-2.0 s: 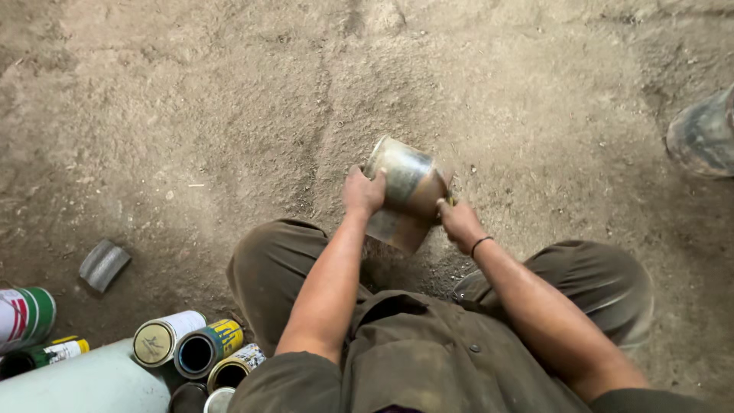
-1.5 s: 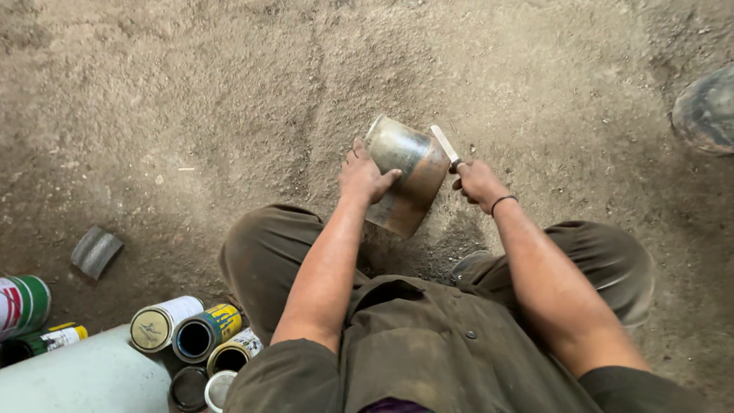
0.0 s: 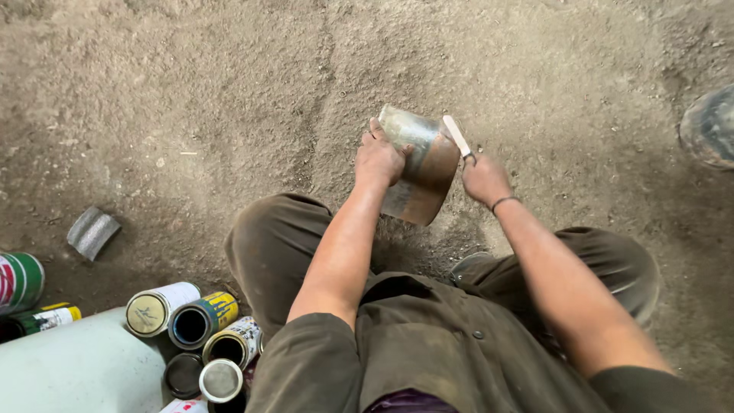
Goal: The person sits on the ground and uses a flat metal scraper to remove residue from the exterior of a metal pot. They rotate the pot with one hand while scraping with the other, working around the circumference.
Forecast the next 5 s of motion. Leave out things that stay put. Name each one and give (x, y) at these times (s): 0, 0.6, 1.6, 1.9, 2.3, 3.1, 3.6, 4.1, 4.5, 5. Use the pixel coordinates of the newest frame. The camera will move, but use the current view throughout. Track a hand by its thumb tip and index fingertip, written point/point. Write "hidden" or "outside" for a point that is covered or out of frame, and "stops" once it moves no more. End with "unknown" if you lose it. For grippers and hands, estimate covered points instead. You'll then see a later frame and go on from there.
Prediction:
tarnished metal pot with copper base: (415, 164) (414, 162) (414, 162) (411, 164) (417, 165) (411, 170) (412, 179) (406, 195) (397, 198) (400, 196)
flat knife-like metal scraper: (460, 141) (455, 152) (455, 134) (471, 115) (476, 126) (549, 146) (457, 165) (446, 176) (435, 169) (440, 182)
left hand: (411, 146)/(367, 119) (410, 140)/(363, 123) (407, 138)/(356, 121) (407, 144)/(356, 124) (396, 163)/(348, 137) (402, 177)/(368, 161) (377, 177)/(377, 191) (369, 187)/(376, 203) (359, 184)/(365, 195) (361, 180)/(366, 188)
right hand: (470, 161)/(468, 176) (466, 167)/(469, 175) (463, 149)/(469, 161) (478, 135)/(476, 154) (479, 145)/(477, 161) (558, 186)/(546, 192) (465, 195)/(467, 170) (457, 199)/(456, 172) (448, 198)/(446, 171) (454, 207)/(452, 177)

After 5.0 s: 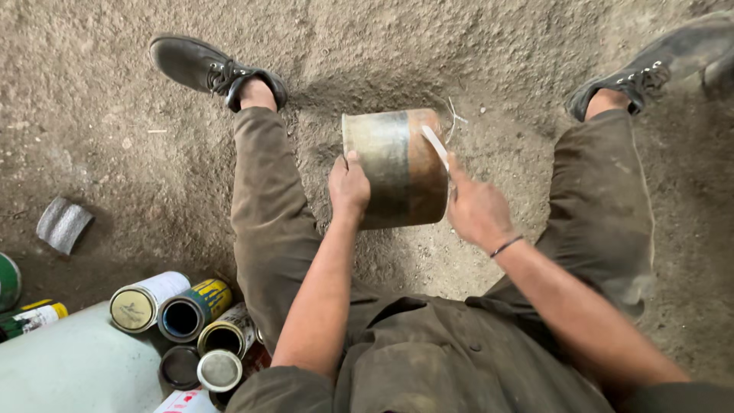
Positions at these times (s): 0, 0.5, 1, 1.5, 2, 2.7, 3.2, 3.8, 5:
tarnished metal pot with copper base: (396, 168) (394, 164) (397, 160) (395, 159) (399, 158) (395, 159) (394, 155) (390, 151) (390, 148)
flat knife-like metal scraper: (439, 150) (439, 138) (443, 121) (438, 128) (433, 145) (436, 140) (429, 149) (432, 127) (432, 145)
left hand: (352, 151)/(358, 160) (351, 141)/(353, 153) (352, 135)/(354, 147) (352, 131)/(352, 143) (355, 132)/(355, 143) (352, 133)/(352, 144) (351, 123)/(350, 132) (348, 112)/(345, 123) (347, 107)/(344, 121)
right hand: (456, 177)/(453, 143) (451, 172)/(447, 142) (456, 165)/(458, 131) (451, 169)/(452, 134) (451, 184)/(439, 144) (442, 172)/(441, 139) (442, 177)/(438, 144) (442, 177)/(439, 138) (443, 182)/(438, 156)

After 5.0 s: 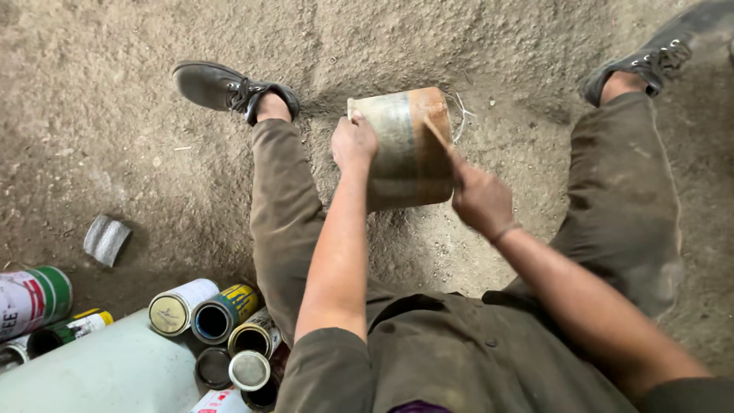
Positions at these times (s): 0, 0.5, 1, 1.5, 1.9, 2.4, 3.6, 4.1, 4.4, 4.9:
flat knife-like metal scraper: (442, 141) (435, 126) (435, 153) (433, 137) (433, 134) (432, 123) (442, 117) (438, 123) (437, 121) (438, 131)
left hand: (357, 111)/(355, 125) (356, 105)/(354, 119) (356, 104)/(353, 117) (356, 106)/(352, 118) (357, 104)/(353, 119) (357, 108)/(354, 121) (357, 103)/(354, 116) (357, 98)/(355, 112) stops
right hand: (455, 177)/(448, 152) (449, 172)/(442, 145) (443, 175)/(438, 145) (438, 174)/(435, 144) (437, 167)/(434, 139) (437, 146)/(433, 117) (445, 154)/(442, 127) (441, 167)/(437, 140) stops

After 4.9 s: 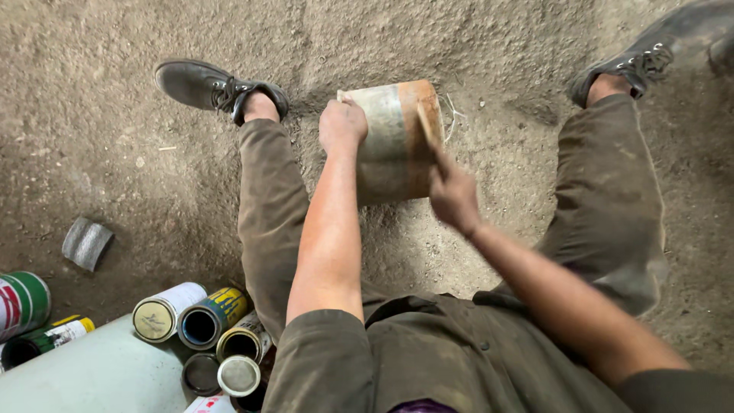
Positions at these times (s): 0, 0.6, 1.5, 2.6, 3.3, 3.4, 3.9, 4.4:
tarnished metal pot with copper base: (391, 141) (391, 140) (394, 143) (395, 154) (399, 156) (399, 157) (396, 160) (395, 162)
flat knife-like metal scraper: (429, 132) (428, 131) (438, 121) (437, 150) (436, 174) (438, 161) (438, 144) (433, 138)
left hand: (346, 96)/(344, 111) (347, 98)/(344, 110) (349, 102)/(345, 115) (355, 126)/(349, 137) (359, 129)/(352, 139) (360, 131)/(353, 141) (359, 135)/(351, 147) (358, 141)/(350, 151)
right hand: (433, 164)/(428, 136) (434, 170)/(430, 141) (445, 161)/(439, 134) (457, 179)/(447, 159) (447, 174)/(438, 146) (451, 174)/(444, 150) (454, 176)/(444, 153) (449, 156)/(438, 134)

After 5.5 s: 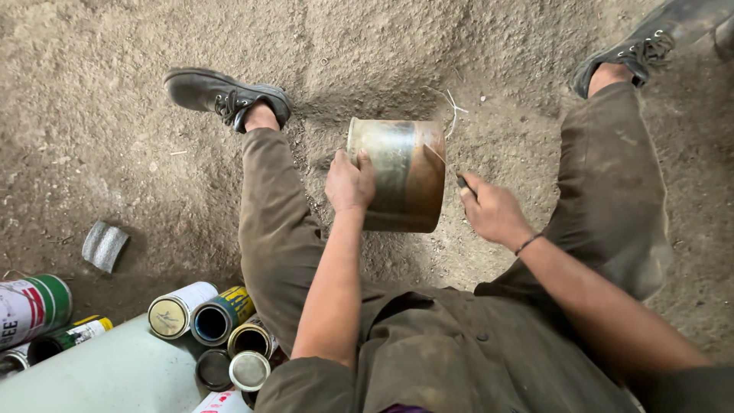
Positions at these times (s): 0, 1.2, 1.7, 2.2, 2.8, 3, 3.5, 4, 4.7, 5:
flat knife-like metal scraper: (447, 166) (444, 162) (446, 129) (447, 137) (438, 128) (439, 145) (433, 127) (431, 139) (421, 138) (417, 151)
left hand: (364, 152)/(349, 160) (365, 152)/(351, 161) (367, 153)/(353, 160) (370, 148)/(355, 156) (371, 159)/(362, 171) stops
right hand: (463, 190)/(459, 176) (461, 180)/(471, 186) (463, 145)/(471, 164) (459, 151)/(473, 166) (449, 149)/(464, 160) (450, 165)/(465, 173) (448, 151)/(447, 133) (447, 161)/(445, 135) (442, 163)/(435, 146) (436, 167)/(423, 140)

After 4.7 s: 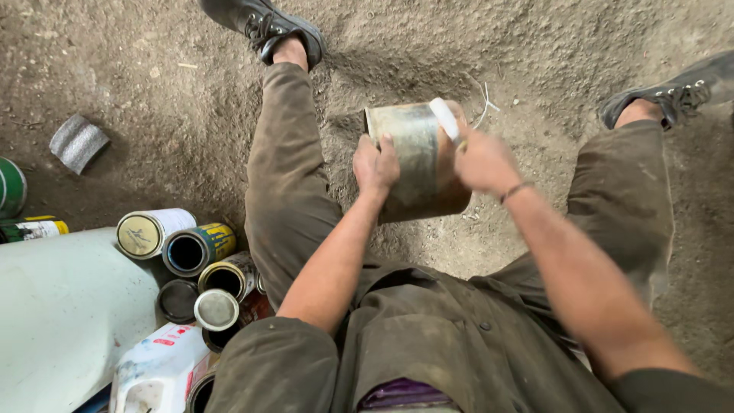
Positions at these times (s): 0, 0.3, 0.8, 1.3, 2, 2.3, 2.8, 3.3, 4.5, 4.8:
flat knife-like metal scraper: (448, 123) (442, 134) (447, 118) (444, 126) (454, 128) (451, 131) (466, 117) (465, 118) (462, 133) (459, 123)
right hand: (462, 153)/(458, 135) (456, 155)/(450, 125) (458, 148)/(459, 112) (452, 157)/(454, 117) (467, 160)/(465, 130) (467, 160)/(468, 132) (472, 149)/(474, 124) (474, 152)/(475, 122) (470, 167)/(474, 135) (467, 163)/(471, 134)

